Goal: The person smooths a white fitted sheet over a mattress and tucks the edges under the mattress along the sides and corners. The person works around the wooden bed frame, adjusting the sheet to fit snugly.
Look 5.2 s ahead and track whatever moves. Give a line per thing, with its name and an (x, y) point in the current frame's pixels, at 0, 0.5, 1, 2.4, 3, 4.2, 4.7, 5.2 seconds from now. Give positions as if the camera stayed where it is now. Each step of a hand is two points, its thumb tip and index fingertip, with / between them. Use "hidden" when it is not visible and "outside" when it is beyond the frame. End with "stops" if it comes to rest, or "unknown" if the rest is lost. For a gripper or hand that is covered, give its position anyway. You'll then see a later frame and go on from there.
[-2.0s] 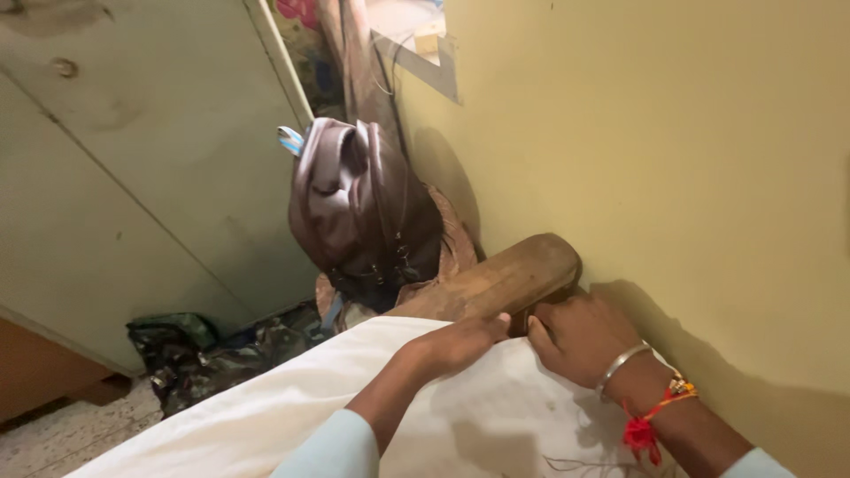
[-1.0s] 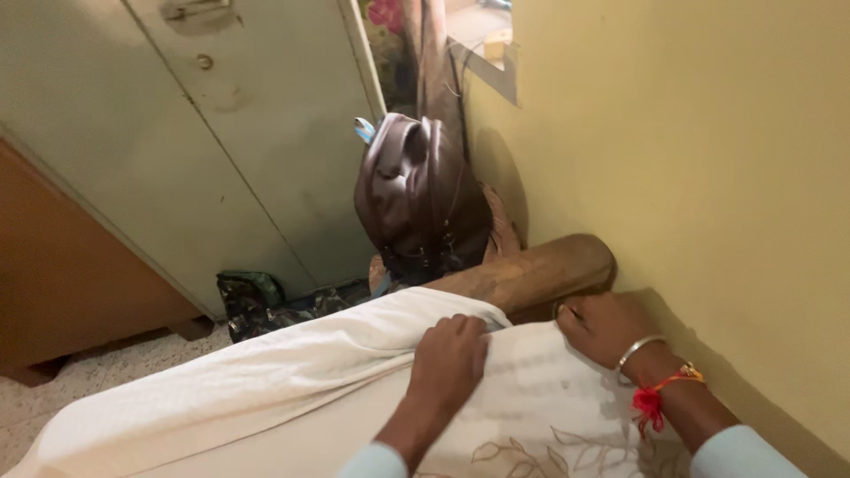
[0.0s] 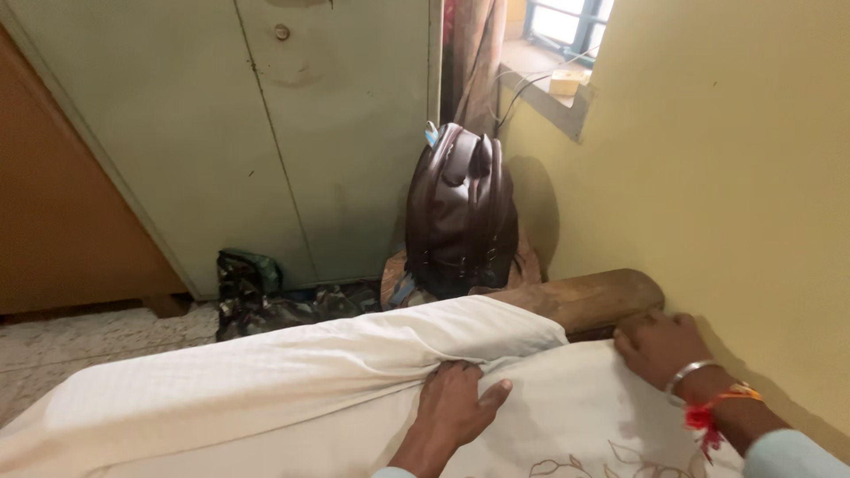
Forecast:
white bed sheet with leaf pattern: (379, 405) (382, 398) (462, 428) (424, 430) (369, 444) (328, 468) (317, 467) (323, 458)
left hand: (509, 386)/(480, 376) (483, 388)/(476, 379) (478, 364)/(471, 379) (491, 348)/(486, 370) (427, 366)/(408, 388) (364, 391)/(366, 397) (381, 378)/(384, 385) (386, 370)/(378, 374)
right hand: (621, 341)/(623, 335) (485, 370)/(496, 374) (491, 368)/(506, 386) (514, 378)/(523, 390) (511, 371)/(516, 378) (367, 405)/(376, 398) (390, 390)/(401, 404) (390, 392)/(401, 405)

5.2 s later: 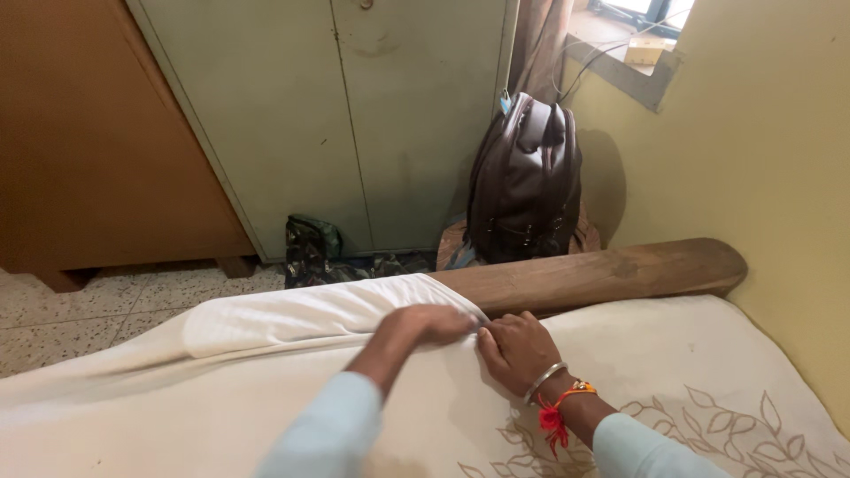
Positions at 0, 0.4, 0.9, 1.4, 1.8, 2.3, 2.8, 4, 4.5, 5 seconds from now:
white bed sheet with leaf pattern: (418, 392) (419, 395) (390, 381) (460, 400) (492, 391) (462, 378) (500, 374) (582, 393) (595, 389) (657, 411)
left hand: (472, 319)/(459, 325) (436, 328)/(415, 344) (469, 364)/(465, 340) (497, 360)/(470, 341) (499, 358)/(475, 340) (540, 405)/(538, 368) (589, 371)/(581, 335) (586, 364)/(582, 336) (590, 365)/(587, 334) (654, 363)/(678, 338)
right hand: (484, 334)/(491, 348) (482, 335)/(489, 349) (474, 330)/(485, 347) (554, 333)/(553, 315) (563, 330)/(574, 335) (612, 347)/(615, 327) (633, 335)/(637, 334) (715, 319)/(705, 317) (707, 315)/(722, 310) (700, 322)/(709, 328)

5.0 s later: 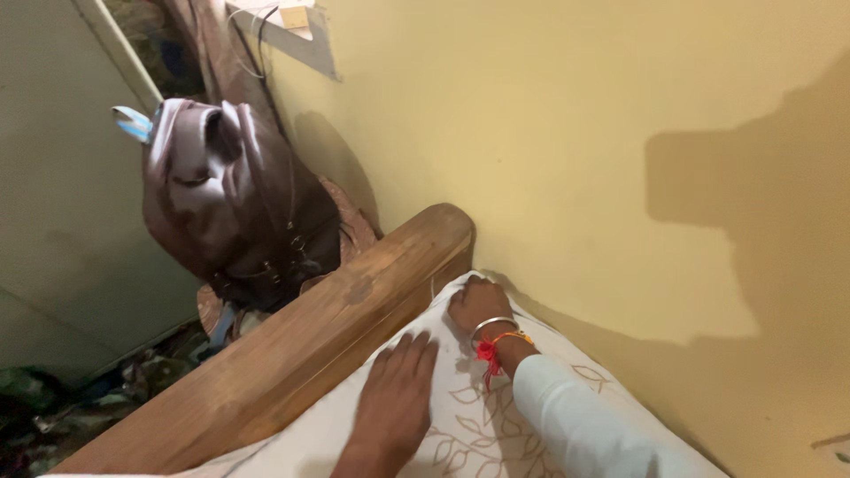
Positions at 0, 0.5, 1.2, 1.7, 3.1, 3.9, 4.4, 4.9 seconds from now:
white bed sheet with leaf pattern: (445, 425) (448, 390) (473, 385) (507, 404) (461, 392) (470, 395) (473, 400) (451, 406)
left hand: (414, 385)/(427, 343) (440, 306)/(461, 285) (497, 296)/(471, 302) (538, 336)/(525, 339) (621, 383)/(582, 385) (629, 373)/(582, 387) (610, 368)/(578, 379) (568, 365)/(564, 342)
right hand: (459, 292)/(472, 289) (460, 295)/(462, 295) (516, 313)/(520, 319) (549, 337)/(549, 354) (621, 396)/(609, 404) (652, 415)/(668, 460) (650, 433)/(648, 441) (565, 395)/(573, 357)

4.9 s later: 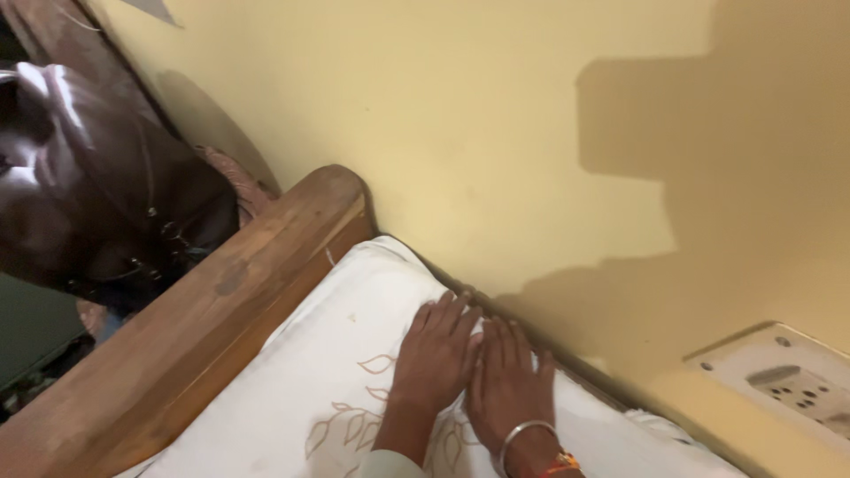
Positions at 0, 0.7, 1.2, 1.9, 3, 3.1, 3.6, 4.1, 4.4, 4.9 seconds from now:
white bed sheet with leaf pattern: (359, 398) outside outside outside outside outside outside outside outside outside
left hand: (479, 335)/(476, 309) outside/(171, 475) outside outside outside outside outside outside outside outside
right hand: (479, 365)/(487, 322) (297, 456)/(250, 409) outside (284, 387)/(260, 362) (366, 242)/(386, 243) (368, 243)/(383, 240) (376, 239)/(398, 238) (242, 460)/(219, 450) outside outside

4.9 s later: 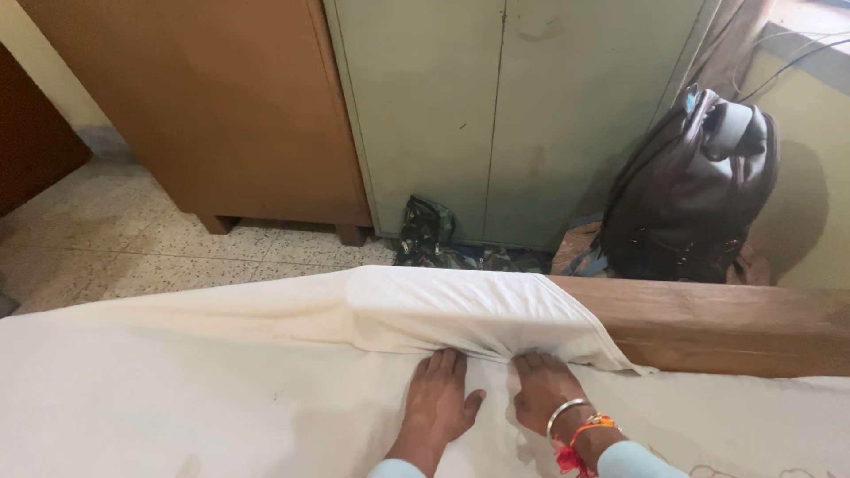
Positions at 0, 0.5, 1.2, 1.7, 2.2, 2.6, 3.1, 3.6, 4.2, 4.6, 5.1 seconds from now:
white bed sheet with leaf pattern: (379, 392) (359, 396) (397, 391) (438, 394) (439, 388) (447, 388) (454, 390) (448, 392) (459, 384) (472, 389) (468, 393)
left hand: (480, 395)/(460, 359) (462, 395)/(435, 355) (486, 389)/(502, 367) (528, 396)/(529, 368) (535, 394)/(530, 369) (543, 395)/(532, 370) (553, 372)/(533, 357) (549, 371)/(531, 354) (551, 395)/(547, 363) (576, 397)/(562, 364) (581, 408)/(577, 375)
right hand: (525, 396)/(518, 358) (537, 416)/(515, 371) (552, 394)/(561, 359) (562, 403)/(559, 370) (560, 401)/(559, 366) (555, 402)/(563, 367) (567, 395)/(565, 363) (580, 399)/(573, 372) (612, 408)/(608, 361) (605, 408)/(607, 372) (601, 403)/(600, 365)

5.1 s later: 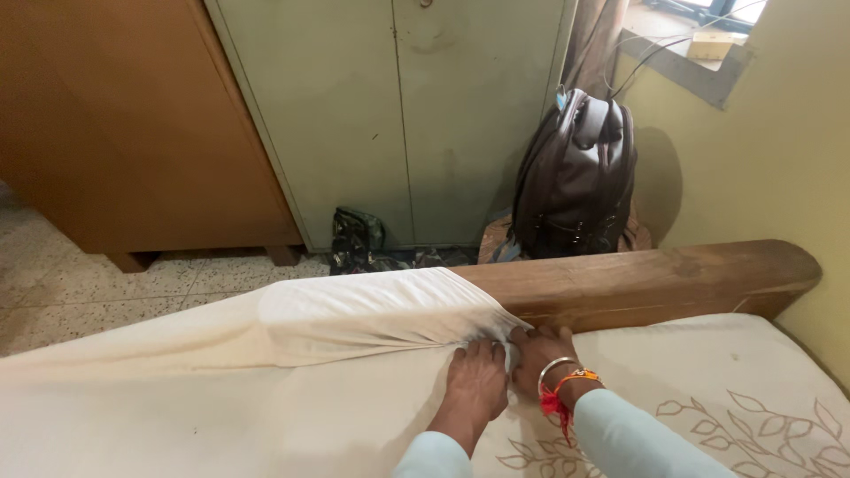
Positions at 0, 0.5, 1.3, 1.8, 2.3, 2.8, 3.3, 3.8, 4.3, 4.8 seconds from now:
white bed sheet with leaf pattern: (398, 385) (394, 382) (408, 391) (403, 394) (376, 384) (375, 388) (375, 387) (394, 398) (396, 391) (384, 399)
left hand: (501, 381)/(496, 352) (498, 331)/(477, 349) (447, 328)/(438, 333) (421, 302)/(423, 298) (451, 320)/(458, 293) (483, 335)/(468, 335) (465, 330)/(460, 329) (425, 325)/(415, 336) (427, 322)/(414, 331) (375, 324)/(365, 333)
right hand: (517, 373)/(515, 339) (535, 362)/(526, 341) (493, 326)/(497, 321) (486, 333)/(488, 319) (485, 320)/(490, 318) (499, 321)/(495, 310) (480, 346)/(488, 346) (478, 339)/(493, 354) (443, 342)/(436, 335) (441, 337)/(447, 350)

